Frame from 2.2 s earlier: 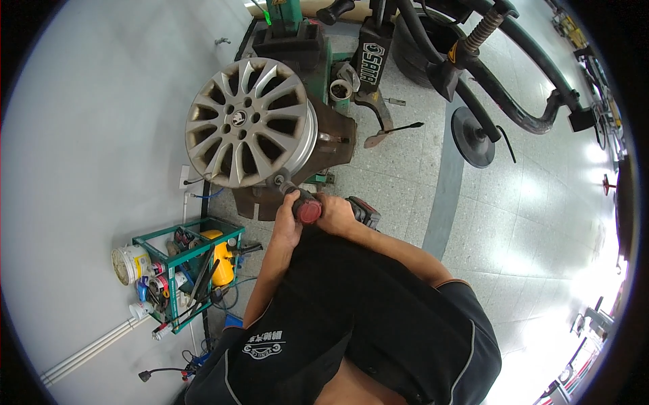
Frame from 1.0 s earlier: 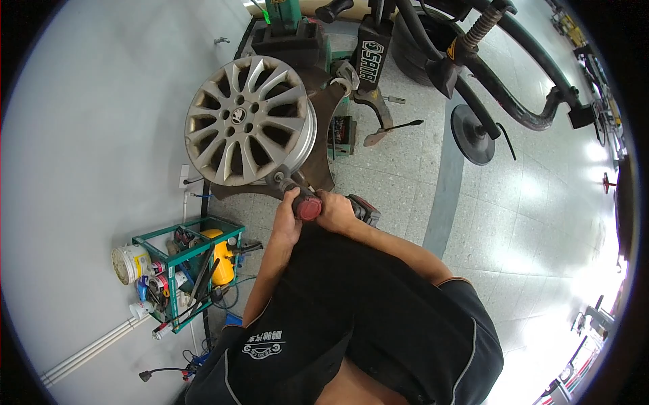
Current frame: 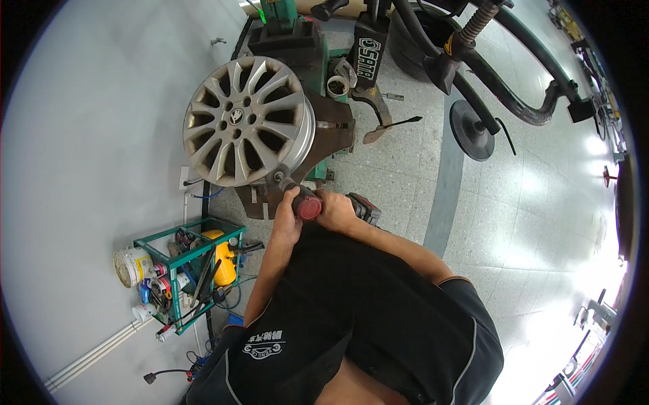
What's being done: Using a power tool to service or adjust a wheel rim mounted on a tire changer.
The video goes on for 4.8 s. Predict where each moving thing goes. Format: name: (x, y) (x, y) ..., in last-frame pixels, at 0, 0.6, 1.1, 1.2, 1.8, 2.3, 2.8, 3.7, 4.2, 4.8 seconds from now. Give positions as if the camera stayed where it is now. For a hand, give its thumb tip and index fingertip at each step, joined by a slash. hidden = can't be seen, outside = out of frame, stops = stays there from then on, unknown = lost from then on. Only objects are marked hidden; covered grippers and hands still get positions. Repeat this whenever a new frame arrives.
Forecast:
left hand: (294, 189)/(299, 189) (292, 189)/(300, 190) (293, 190)/(300, 190) (293, 189)/(300, 189) (293, 189)/(300, 189) (294, 189)/(300, 190) (295, 189)/(302, 190) (294, 176)/(299, 181) stops

